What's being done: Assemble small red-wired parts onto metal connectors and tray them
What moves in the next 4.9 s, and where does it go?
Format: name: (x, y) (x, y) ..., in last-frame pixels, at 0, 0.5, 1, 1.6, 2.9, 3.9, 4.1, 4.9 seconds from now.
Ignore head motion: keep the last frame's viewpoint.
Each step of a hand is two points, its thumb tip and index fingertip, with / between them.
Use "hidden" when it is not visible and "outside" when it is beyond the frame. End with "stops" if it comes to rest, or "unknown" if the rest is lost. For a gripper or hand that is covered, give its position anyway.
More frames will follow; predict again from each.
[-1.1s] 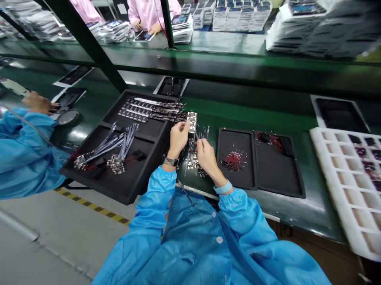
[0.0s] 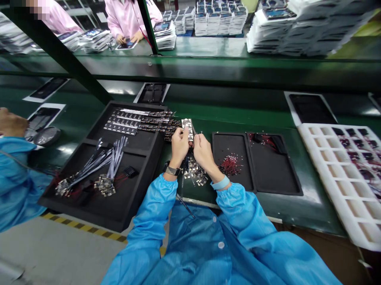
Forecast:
green-handled cutting pliers: hidden hidden hidden (192, 143) hidden (322, 176) (296, 174) (303, 177)
panel of metal connector boards: (188, 131) (187, 132) (187, 132) (184, 134) (162, 177) (176, 153) stops
left hand: (188, 125)/(187, 135) (183, 122)/(183, 131) (183, 121)/(183, 132) (183, 120)/(184, 133) (166, 171)/(167, 176) (184, 197)/(180, 185) (178, 192)/(176, 178) (193, 146)/(193, 144)

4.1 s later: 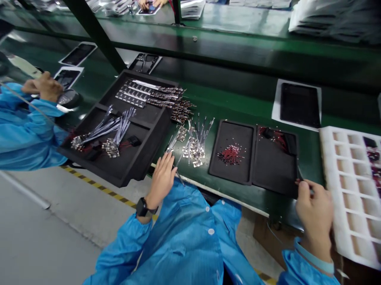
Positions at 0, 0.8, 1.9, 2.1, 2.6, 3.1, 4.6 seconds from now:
green-handled cutting pliers: (301, 177) (308, 182) (313, 189) stops
metal connector with ribbon cable: hidden (197, 130) (178, 104) (201, 115) (257, 95) (236, 118) (246, 138)
left hand: (176, 169)/(177, 157) (199, 131)/(199, 129) (186, 112)/(174, 98) (208, 115)/(197, 111) (263, 95)/(251, 95) (244, 119)/(234, 119) (250, 134)/(240, 133)
right hand: (303, 186)/(299, 182) (307, 185)/(309, 183) (265, 139)/(267, 135) (273, 137)/(268, 135) (275, 129)/(269, 131) (266, 133)/(264, 132) (249, 141)/(245, 144)

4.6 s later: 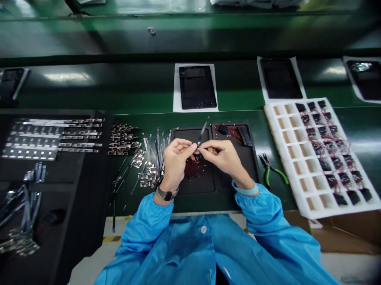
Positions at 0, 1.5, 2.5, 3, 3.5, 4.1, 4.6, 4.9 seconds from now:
metal connector with ribbon cable: (196, 148) (197, 152) (124, 160) (131, 173) (185, 166) (189, 167) stops
small red-wired part: hidden hidden (190, 151) (192, 153) (192, 161) (193, 164) stops
left hand: (197, 145)/(190, 144) (199, 151)/(191, 150) (136, 155)/(128, 146) (148, 159)/(147, 154) (188, 160)/(193, 158) (190, 163)/(194, 162) stops
right hand: (200, 151)/(199, 153) (199, 157)/(200, 158) (191, 151)/(193, 149) (191, 149)/(192, 150) (192, 166)/(195, 169) stops

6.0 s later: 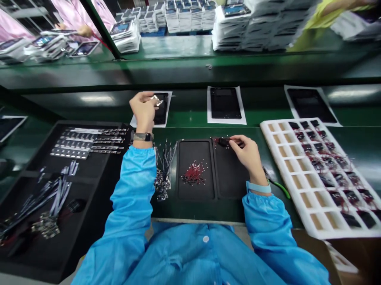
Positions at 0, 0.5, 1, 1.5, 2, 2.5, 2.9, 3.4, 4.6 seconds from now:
metal connector with ribbon cable: (156, 101) (138, 113) stops
metal connector with ribbon cable: hidden hidden hidden (158, 178) (163, 171) (189, 156) (194, 158) (195, 160) (175, 157)
left hand: (156, 98)/(154, 96) (155, 128)/(156, 127) (158, 177)/(158, 170) (162, 186)/(164, 184) (164, 174)/(164, 174) (191, 157)/(190, 154) (195, 158)/(193, 155) (194, 160)/(193, 158) (177, 156)/(174, 151)
right hand: (231, 142)/(230, 140) (224, 143)/(224, 142) (221, 143)/(222, 141) (227, 140)/(226, 143) (205, 150)/(201, 150) (200, 156)/(200, 159) (197, 163)/(197, 166) (196, 163)/(196, 167) (203, 157)/(203, 159)

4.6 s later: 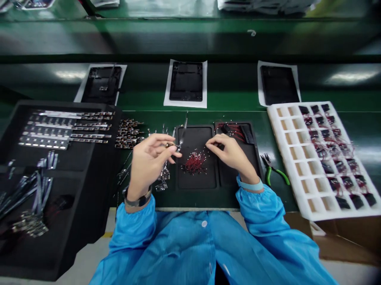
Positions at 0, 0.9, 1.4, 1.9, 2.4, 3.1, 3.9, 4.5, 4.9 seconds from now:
metal connector with ribbon cable: (175, 147) (169, 147) (182, 150) (190, 158) (194, 161) (194, 168) (194, 166) (195, 170) (196, 171)
small red-wired part: hidden (196, 157) (200, 155) (197, 158) (196, 163) (196, 169) (195, 168) (197, 171) (198, 172)
left hand: (178, 146)/(173, 141) (173, 150)/(164, 139) (182, 153)/(182, 145) (187, 157)/(192, 154) (190, 160)/(195, 159) (192, 165)/(198, 166) (190, 164)/(196, 165) (192, 167)/(197, 167) (193, 168)/(199, 168)
right hand: (206, 146)/(205, 148) (198, 156)/(200, 154) (203, 155)/(201, 154) (202, 160)/(198, 159) (197, 166)/(198, 168) (196, 172)/(198, 174) (196, 170)/(197, 172) (196, 172)/(198, 174) (198, 173)/(199, 176)

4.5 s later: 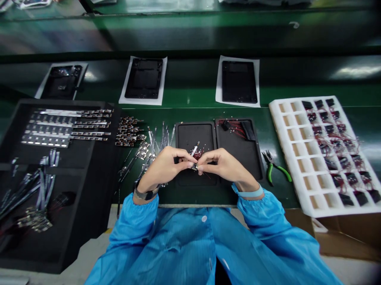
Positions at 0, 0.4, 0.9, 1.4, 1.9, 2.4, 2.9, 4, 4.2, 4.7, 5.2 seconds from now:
metal connector with ribbon cable: (195, 166) (196, 167) (162, 90) (132, 89) (93, 89) stops
metal connector with ribbon cable: hidden hidden hidden hidden hidden (155, 159) (158, 145) (195, 146) stops
left hand: (193, 163)/(197, 164) (194, 165)/(199, 165) (166, 94)/(164, 81) (157, 97)/(160, 90) (150, 151)/(152, 144) (159, 161)/(159, 158) (162, 148)/(163, 147) (194, 145)/(193, 142) stops
right hand: (196, 169)/(198, 171) (198, 170)/(199, 173) (235, 131)/(232, 129) (226, 128)/(228, 123) (225, 126)/(227, 123) (231, 120)/(229, 118) (212, 135)/(210, 134) (200, 145)/(199, 148) (200, 147)/(198, 149) stops

